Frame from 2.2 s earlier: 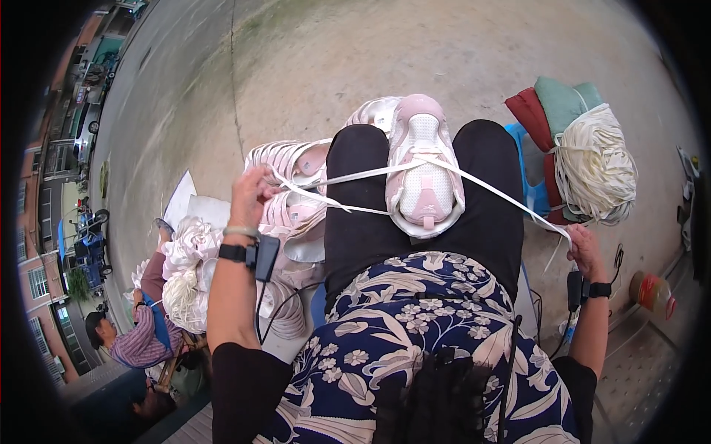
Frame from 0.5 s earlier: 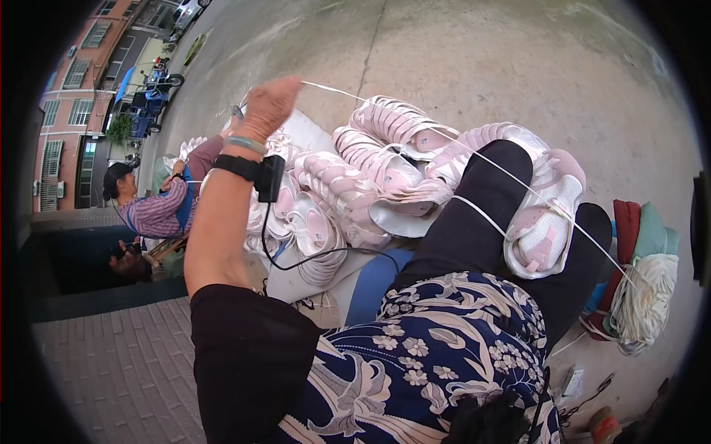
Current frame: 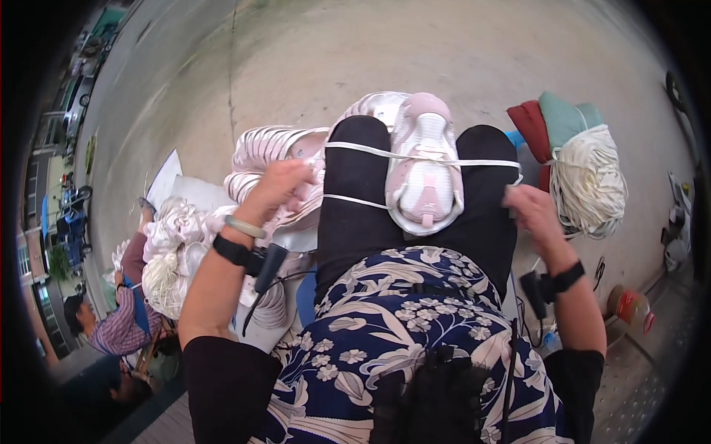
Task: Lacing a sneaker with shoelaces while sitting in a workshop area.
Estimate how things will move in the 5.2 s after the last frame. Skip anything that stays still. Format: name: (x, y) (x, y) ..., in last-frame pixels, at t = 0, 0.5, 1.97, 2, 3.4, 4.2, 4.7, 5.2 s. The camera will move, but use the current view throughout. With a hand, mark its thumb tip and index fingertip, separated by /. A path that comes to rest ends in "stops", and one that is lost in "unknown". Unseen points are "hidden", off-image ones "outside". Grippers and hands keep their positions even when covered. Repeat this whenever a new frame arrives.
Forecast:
white flat shoelace: (424, 158) (427, 153) (428, 153) (428, 153) (422, 152) (420, 147) (420, 141) (440, 148)
left hand: (307, 171)/(307, 183) (409, 136)/(406, 150) (401, 143)/(401, 152) (401, 143)/(400, 152) (411, 173)/(405, 155) (407, 165)/(404, 158) (405, 159)/(412, 148) (410, 167)/(411, 160)
right hand: (516, 194)/(515, 208) (457, 145)/(456, 152) (454, 163)/(458, 162) (454, 163)/(458, 162) (420, 172)/(419, 166) (413, 163)/(417, 159) (414, 154)/(420, 154) (554, 276)/(558, 281)

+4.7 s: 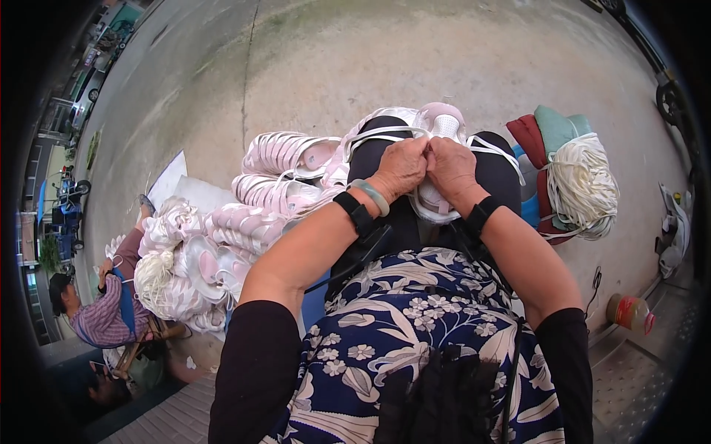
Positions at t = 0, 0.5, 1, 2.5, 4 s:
white flat shoelace: (433, 142) (448, 153) (445, 149) (456, 146) (437, 160)
left hand: (421, 154)/(427, 145) (426, 160)/(426, 155) (414, 145)/(425, 126) (446, 159)/(449, 151) (235, 187)/(233, 183)
right hand: (430, 149)/(434, 150) (556, 275)/(560, 279) (510, 205)/(510, 188) (453, 177)/(464, 147) (460, 177)/(479, 149)

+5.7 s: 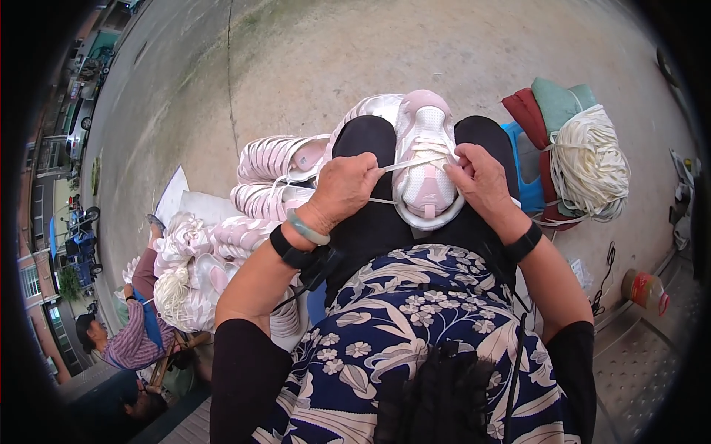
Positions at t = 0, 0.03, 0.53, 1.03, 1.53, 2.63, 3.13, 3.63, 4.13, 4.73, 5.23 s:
left hand: (378, 169)/(369, 173) (377, 169)/(368, 172) (358, 167)/(355, 166) (444, 281)/(435, 272) (393, 280)/(380, 273) (178, 181)/(177, 182) (393, 176)/(389, 188) (396, 144)/(398, 156) (394, 157)/(394, 164) (395, 153)/(396, 162) (400, 150)/(395, 155)
right hand: (450, 170)/(457, 155) (451, 172)/(458, 159) (473, 181)/(472, 173) (440, 161)/(442, 154) (442, 143)/(436, 143) (643, 219)/(642, 216) (474, 180)/(471, 189) (467, 154)/(465, 154) (462, 156)/(462, 156) (454, 161)/(460, 162) (454, 159)/(464, 159)

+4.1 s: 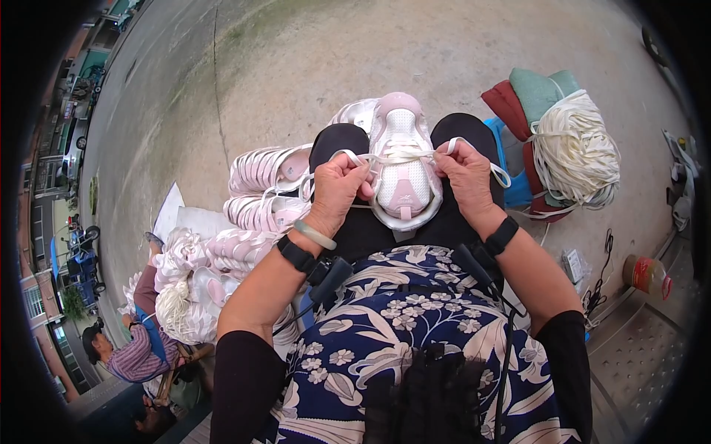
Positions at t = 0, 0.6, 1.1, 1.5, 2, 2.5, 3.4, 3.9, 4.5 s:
left hand: (367, 162)/(368, 169) (369, 158)/(370, 166) (374, 154)/(370, 160) (386, 156)/(379, 158) (387, 182)/(379, 157) (377, 174)/(376, 162) (374, 174)/(375, 159) (360, 150)/(358, 136) (375, 162)/(365, 163)
right hand: (436, 154)/(436, 155) (429, 161)/(435, 161) (429, 158)/(439, 158) (420, 167)/(422, 171) (397, 176)/(391, 167) (388, 172)/(388, 165) (540, 222)/(543, 228) (512, 213)/(514, 207) (444, 185)/(446, 183)

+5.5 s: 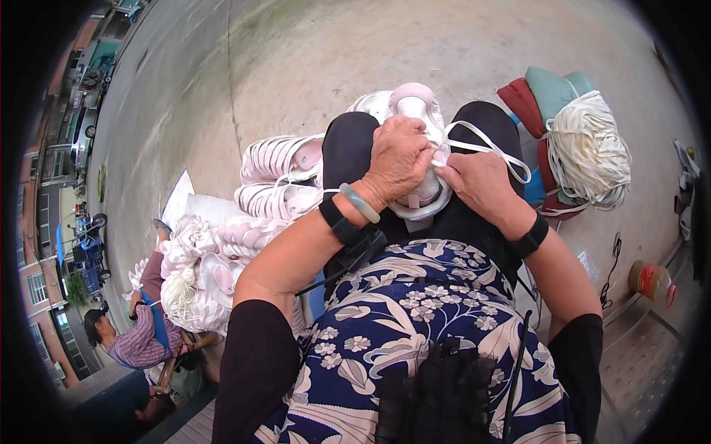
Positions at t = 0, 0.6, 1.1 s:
white flat shoelace: (439, 142) (423, 141) (436, 143)
left hand: (429, 153)/(427, 147) (397, 145)/(396, 141) (425, 153)/(424, 151)
right hand: (445, 170)/(456, 167) (468, 181)/(469, 178) (433, 176)/(445, 149)

